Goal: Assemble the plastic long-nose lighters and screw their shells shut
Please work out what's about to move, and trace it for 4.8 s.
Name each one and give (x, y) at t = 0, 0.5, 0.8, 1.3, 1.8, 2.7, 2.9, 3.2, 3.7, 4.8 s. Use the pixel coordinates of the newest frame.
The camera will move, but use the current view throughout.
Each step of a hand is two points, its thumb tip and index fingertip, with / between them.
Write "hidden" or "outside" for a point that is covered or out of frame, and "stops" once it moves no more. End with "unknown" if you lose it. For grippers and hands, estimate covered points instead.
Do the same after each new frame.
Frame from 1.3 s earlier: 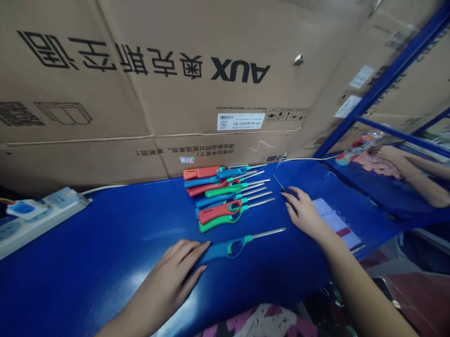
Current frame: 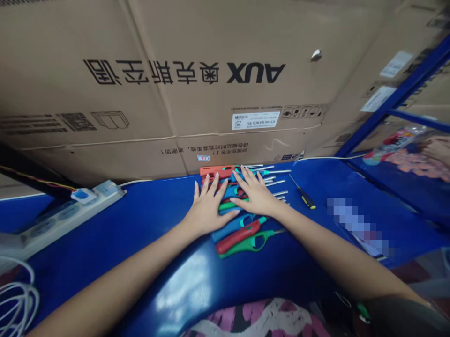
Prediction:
black and yellow screwdriver: (304, 195) (304, 195) (303, 194) (312, 182) (252, 263) (244, 282) (241, 283) (241, 287) (239, 282) (237, 293)
green long-nose lighter: (250, 244) (250, 244) (255, 265) (267, 261) (246, 266) (241, 271) (238, 274) (238, 273) (244, 269) (239, 271)
left hand: (237, 214)/(228, 182) (235, 214)/(224, 185) (229, 278)/(234, 252) (241, 279)/(243, 253) (240, 279)/(238, 263) (242, 283)/(240, 270) (241, 282)/(238, 272) (240, 282)/(239, 270) (242, 283)/(240, 270) (237, 285)/(241, 265)
right hand: (231, 203)/(233, 173) (246, 193)/(245, 174) (300, 196)/(301, 189) (304, 180)/(307, 175) (246, 247)/(244, 246) (241, 274)/(237, 265) (235, 280)/(236, 266) (232, 284)/(233, 268) (237, 277)/(229, 251) (229, 292)/(225, 267)

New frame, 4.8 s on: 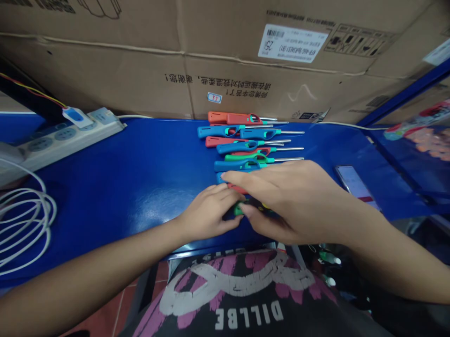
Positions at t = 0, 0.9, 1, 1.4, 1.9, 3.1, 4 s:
black and yellow screwdriver: (256, 203) (254, 197) (253, 197) (252, 201) (252, 194) (256, 202) (256, 205)
green long-nose lighter: (239, 210) (241, 209) (251, 208) (242, 210) (254, 205) hidden (238, 211)
right hand: (244, 205)/(237, 192) (245, 204)/(246, 190) (248, 203)/(243, 186) (253, 207)/(249, 197) (250, 201)/(251, 191) (251, 204)/(256, 200) (259, 212)/(242, 198)

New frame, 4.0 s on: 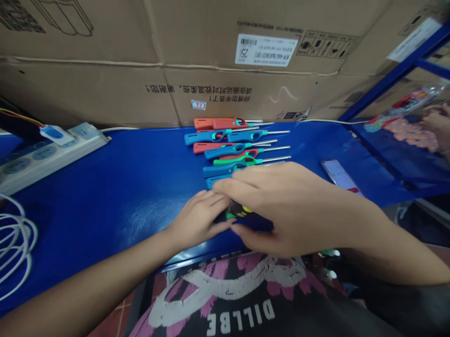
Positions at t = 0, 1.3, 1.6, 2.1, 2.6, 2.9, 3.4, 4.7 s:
black and yellow screwdriver: (239, 210) (324, 143) (323, 142) (332, 142) (328, 143) (326, 144) (326, 142) (245, 163)
green long-nose lighter: (231, 214) (259, 205) (263, 205) (272, 202) (238, 213) stops
red long-nose lighter: (223, 194) (223, 194) (223, 194) (223, 194) (223, 194) (223, 194) (223, 194) (238, 193)
left hand: (234, 219)/(231, 211) (232, 212)/(230, 213) (232, 211)/(228, 211) (239, 205)/(229, 210) (175, 157)/(167, 169) (154, 152)/(148, 164) (170, 156)/(165, 164) (223, 203)/(226, 189)
right hand: (242, 216)/(226, 203) (351, 130)/(344, 131) (343, 134)/(339, 137) (350, 140)/(347, 142) unknown

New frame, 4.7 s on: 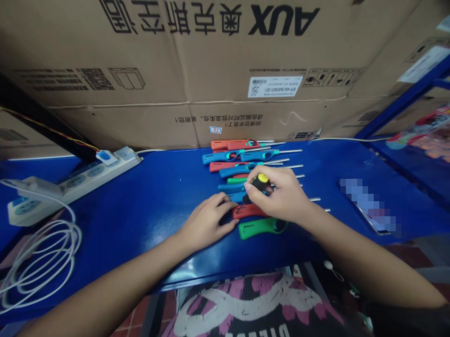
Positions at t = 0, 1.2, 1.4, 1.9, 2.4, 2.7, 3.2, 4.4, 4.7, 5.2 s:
black and yellow screwdriver: (258, 184) (235, 204) (242, 191) (245, 202) (245, 197) (244, 196) (248, 196) (246, 194) (244, 197) (242, 193)
red long-nose lighter: (252, 212) (243, 213) (242, 213) (252, 211) (245, 212) stops
left hand: (236, 220)/(239, 207) (235, 219)/(237, 212) (237, 219)/(238, 209) (238, 221)/(240, 212) (239, 220)/(241, 212) (238, 220)/(240, 213) (238, 219)/(236, 215) stops
right hand: (247, 187)/(252, 190) (228, 205)/(232, 201) (234, 195)/(232, 184) (243, 212)/(240, 204) (241, 203)/(229, 191) (239, 203)/(229, 189) (241, 202)/(235, 191) (237, 200)/(231, 187) (239, 201)/(236, 193) (240, 199)/(231, 183)

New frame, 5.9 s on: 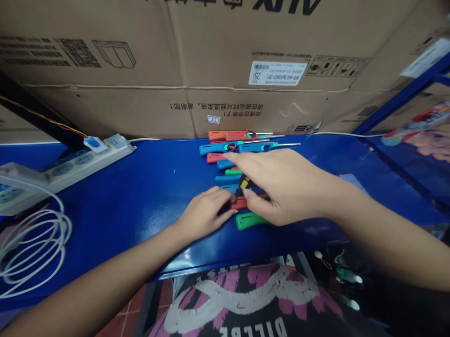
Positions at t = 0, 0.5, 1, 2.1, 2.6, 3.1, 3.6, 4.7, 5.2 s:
black and yellow screwdriver: (244, 184) (244, 185) (305, 159) (279, 213) (314, 169) (327, 155) (334, 148) (223, 163) (225, 165)
green long-nose lighter: (253, 220) (253, 220) (253, 220) (259, 219) (286, 167) (305, 157) (315, 151) (314, 147) (314, 147)
red long-nose lighter: (241, 202) (238, 205) (257, 200) (252, 202) (278, 152) (299, 147) (312, 144) (311, 139) (311, 139)
left hand: (237, 210)/(233, 206) (236, 210)/(232, 207) (237, 210)/(236, 205) (235, 186)/(226, 189) (179, 163)/(173, 171) (178, 165)/(173, 173) (178, 163)/(173, 172) (225, 200)/(228, 188) (226, 199)/(228, 188)
right hand: (244, 189)/(227, 166) (240, 193)/(222, 163) (281, 166)/(284, 168) (283, 212)/(272, 209) (300, 171)/(297, 166) unknown

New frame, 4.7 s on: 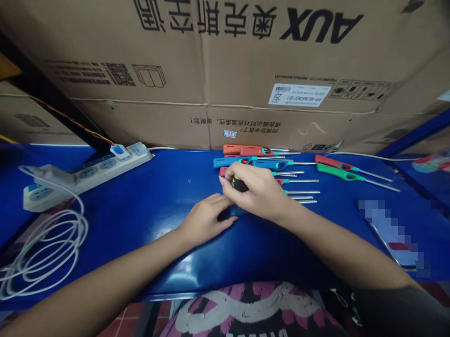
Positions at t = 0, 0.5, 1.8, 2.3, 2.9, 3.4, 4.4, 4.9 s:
black and yellow screwdriver: (238, 184) (241, 187) (243, 200) (239, 195) (240, 193) (239, 189) (239, 192) (242, 197)
left hand: (235, 218)/(239, 206) (236, 218)/(240, 206) (237, 218)/(239, 212) (236, 218)/(238, 216) (237, 219)/(237, 213) (238, 220)/(240, 211) (238, 218)/(237, 214) (238, 217)/(236, 215)
right hand: (224, 180)/(229, 185) (229, 182)/(232, 190) (233, 198)/(229, 192) (234, 200)/(228, 190) (236, 194)/(233, 186) (232, 190)/(231, 184) (235, 197)/(227, 181) (234, 199)/(230, 190)

